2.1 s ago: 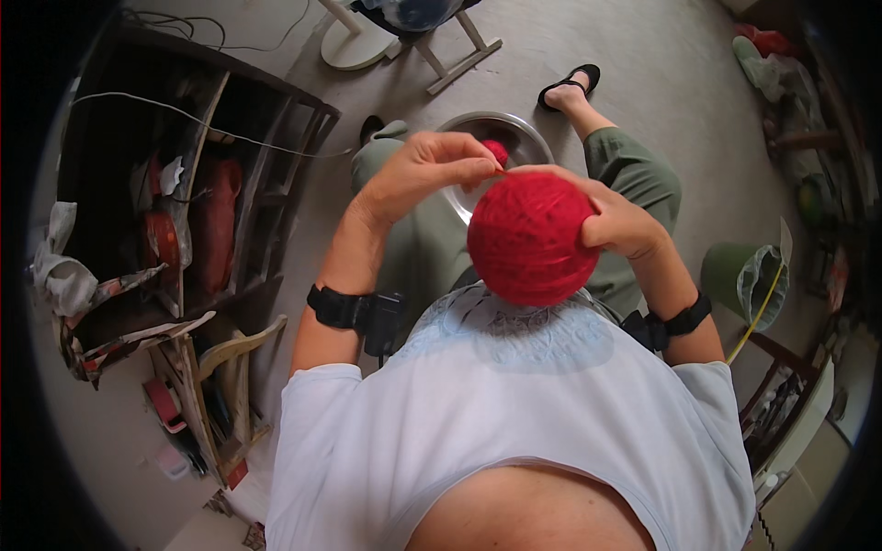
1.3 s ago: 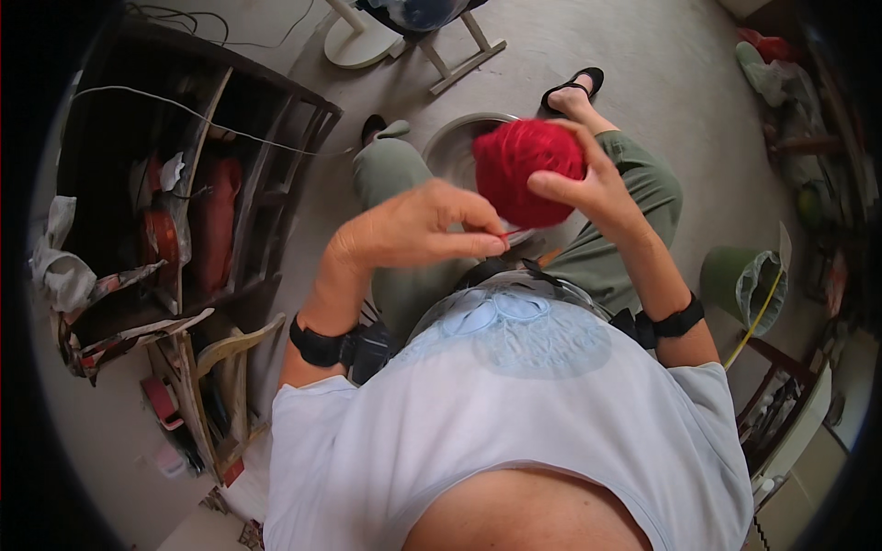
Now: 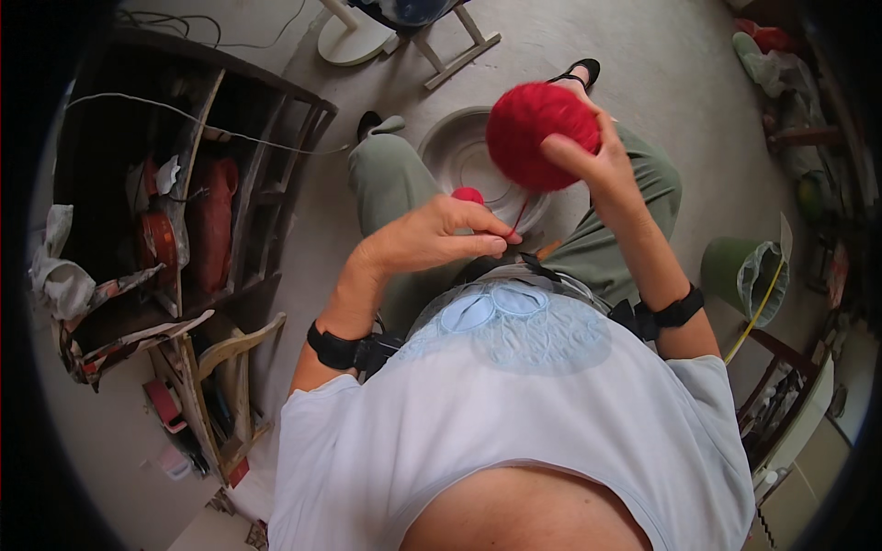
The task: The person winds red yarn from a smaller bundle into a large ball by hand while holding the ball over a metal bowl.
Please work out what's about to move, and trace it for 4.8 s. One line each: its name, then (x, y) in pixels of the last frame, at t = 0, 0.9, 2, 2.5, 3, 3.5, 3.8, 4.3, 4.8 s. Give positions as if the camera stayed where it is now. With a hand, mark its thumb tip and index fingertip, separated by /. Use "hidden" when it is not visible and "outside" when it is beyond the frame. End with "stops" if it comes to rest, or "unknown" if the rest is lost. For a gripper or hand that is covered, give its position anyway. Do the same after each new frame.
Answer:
large red yarn ball: (543, 136) (578, 102) (611, 80) (519, 217) (590, 106) (524, 206) (515, 250) (523, 241) (547, 131)
small red yarn ball: (467, 201) (457, 153) (473, 190) (485, 197) (497, 205) (510, 157) (495, 147) (475, 151) (481, 176)
left hand: (500, 245)/(511, 239) (489, 219)/(501, 213) (479, 222)/(494, 219) (495, 198)/(493, 196) (484, 207)/(494, 207) (489, 211)/(489, 209) (505, 201)/(507, 201) (489, 174)/(495, 175) (505, 251)/(517, 245)
right hand: (548, 141)/(562, 101) (648, 104)/(595, 77) (685, 90)/(628, 55) (527, 227)/(516, 160) (657, 112)/(604, 76) (530, 218)/(527, 150) (536, 279)/(498, 201) (549, 261)/(518, 184) (566, 132)/(563, 104)

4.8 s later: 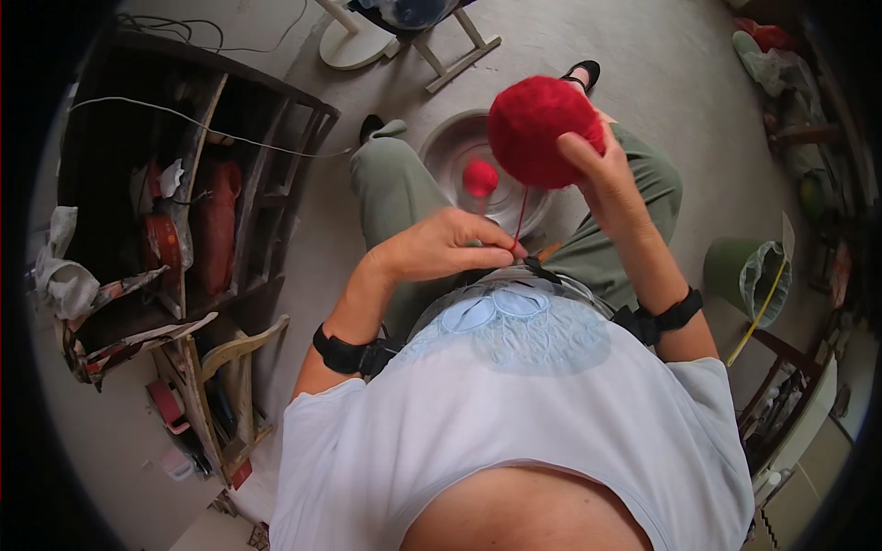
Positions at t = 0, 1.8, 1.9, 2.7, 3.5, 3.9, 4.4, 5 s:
large red yarn ball: (544, 132) (522, 242) (526, 235) (514, 226) (519, 177) (541, 217) (510, 178) (537, 175)
left hand: (504, 251)/(516, 245) (492, 185)/(498, 190) (489, 183)/(495, 187) (490, 170)/(493, 175) (491, 235)/(493, 238) (480, 177)/(488, 180) (487, 244)/(491, 244) (484, 194)/(495, 193)
right hand: (563, 133)/(560, 105) (552, 255)/(516, 186) (562, 243)/(522, 175) (535, 225)/(513, 172) (519, 190)/(540, 137) (601, 206)/(528, 171) (510, 194)/(533, 135) (599, 182)/(534, 148)

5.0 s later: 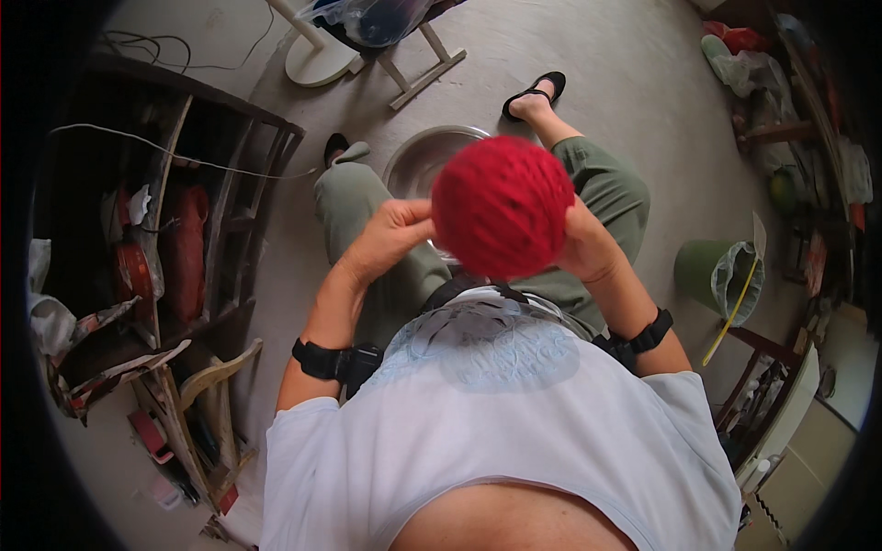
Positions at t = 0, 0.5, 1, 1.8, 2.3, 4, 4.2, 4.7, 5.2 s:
large red yarn ball: (502, 207) (487, 205) (482, 274) (480, 191) (482, 281) (504, 174) (497, 166) (486, 255) (534, 136)
small red yarn ball: hidden (438, 226) (434, 228) (428, 231) (434, 183) hidden (452, 198) (423, 238) (451, 214)
left hand: (448, 224)/(459, 222) (463, 270)/(466, 267) (459, 226)/(463, 225) (469, 280)/(471, 277) (462, 241)/(461, 239) (450, 256)/(460, 256) (469, 277)/(477, 272) (460, 224)/(458, 225) (453, 254)/(463, 250)
right hand: (565, 216)/(497, 176) (488, 222)/(511, 154) (509, 288)/(478, 225) (481, 206)/(503, 148) (502, 301)/(468, 235) (560, 166)/(518, 140) (536, 160)/(516, 137) (504, 254)/(483, 197) (588, 128)/(549, 107)

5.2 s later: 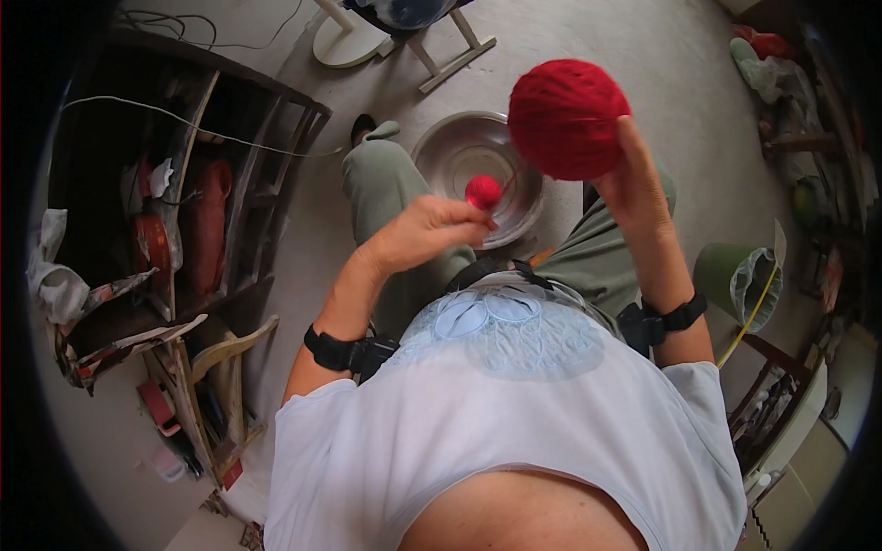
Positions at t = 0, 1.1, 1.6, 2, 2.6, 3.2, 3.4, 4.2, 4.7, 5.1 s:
large red yarn ball: (569, 120) (510, 251) (588, 105) (519, 200) (571, 149) (516, 219) (515, 243) (515, 192) (542, 193) (506, 168)
small red yarn ball: (482, 193) (468, 155) (475, 155) (491, 160) (477, 174) (464, 188) (460, 192) (479, 174) (465, 147) (488, 165)
left hand: (483, 232)/(492, 231) (494, 212)/(495, 213) (482, 243)/(494, 237) (487, 233)/(486, 224) (471, 204)/(485, 203) (492, 205)/(493, 204) (484, 174)/(490, 178) (484, 245)/(482, 233) (479, 171)/(498, 170) (446, 169)/(482, 159)
right hand: (624, 115)/(585, 93) (529, 270)/(512, 200) (655, 113)/(602, 84) (518, 213)/(526, 153) (637, 148)/(573, 112) (529, 213)/(518, 164) (551, 242)/(505, 182) (514, 194)/(527, 151) (608, 175)/(537, 142) (549, 185)/(537, 128)

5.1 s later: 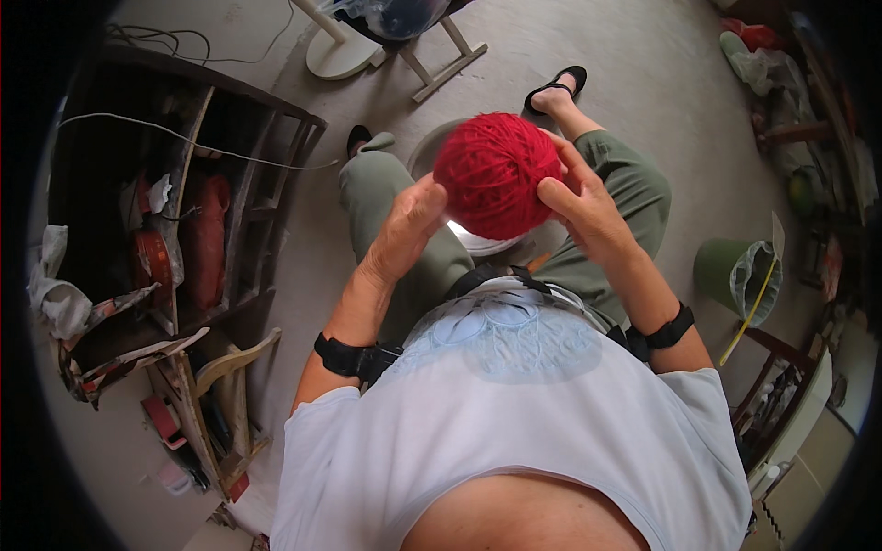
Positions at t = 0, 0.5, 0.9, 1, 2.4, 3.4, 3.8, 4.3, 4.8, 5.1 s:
large red yarn ball: (498, 176) (546, 120) (517, 195) (510, 217) (533, 227) (507, 262) (503, 261) (545, 119) (502, 245) (533, 203)
small red yarn ball: (480, 174) (506, 193) hidden hidden (446, 163) (478, 192) (491, 204) (492, 220) hidden hidden
left hand: (438, 180)/(474, 168) (498, 233)/(513, 218) (485, 233)/(484, 234) (484, 215)/(481, 215) (468, 187)/(480, 189) (491, 237)/(490, 229) (478, 213)/(481, 212) (485, 263)/(497, 259) (483, 194)/(485, 195) (461, 198)/(473, 199)
right hand: (540, 191)/(527, 135) (591, 122)/(557, 97) (519, 217)/(534, 143) (523, 228)/(520, 162) (598, 212)/(524, 163) (527, 261)/(498, 213) (520, 284)/(499, 207) (580, 124)/(564, 94) (520, 243)/(497, 189) (603, 187)/(531, 149)

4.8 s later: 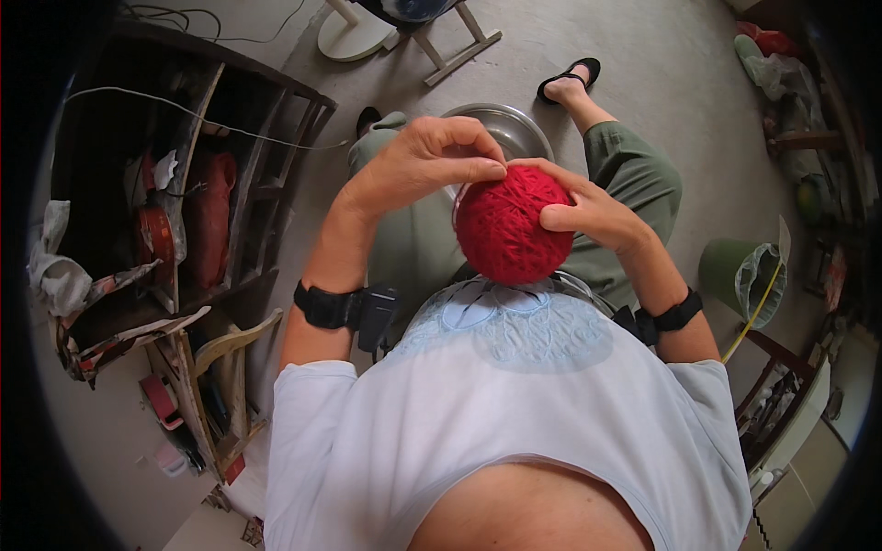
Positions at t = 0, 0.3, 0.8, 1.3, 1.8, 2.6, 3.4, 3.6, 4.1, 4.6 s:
large red yarn ball: (514, 225) (547, 182) (535, 163) (517, 242) (568, 101) (530, 218) (514, 221) (518, 231) (547, 125) (520, 221)
left hand: (498, 170)/(499, 172) (474, 176)/(486, 178) (499, 241)/(508, 240) (501, 200)/(503, 197) (491, 213)/(502, 213) (485, 166)/(491, 167) (498, 178)/(498, 180) (487, 162)/(494, 163) (498, 247)/(503, 246) (481, 153)/(488, 157)
right hand: (534, 221)/(510, 169) (620, 167)/(546, 129) (542, 166)/(549, 120) (537, 264)/(507, 194) (620, 103)/(579, 78) (562, 228)/(513, 157) (530, 232)/(507, 171) (554, 241)/(506, 166) (564, 117)/(570, 96) (556, 202)/(512, 159)

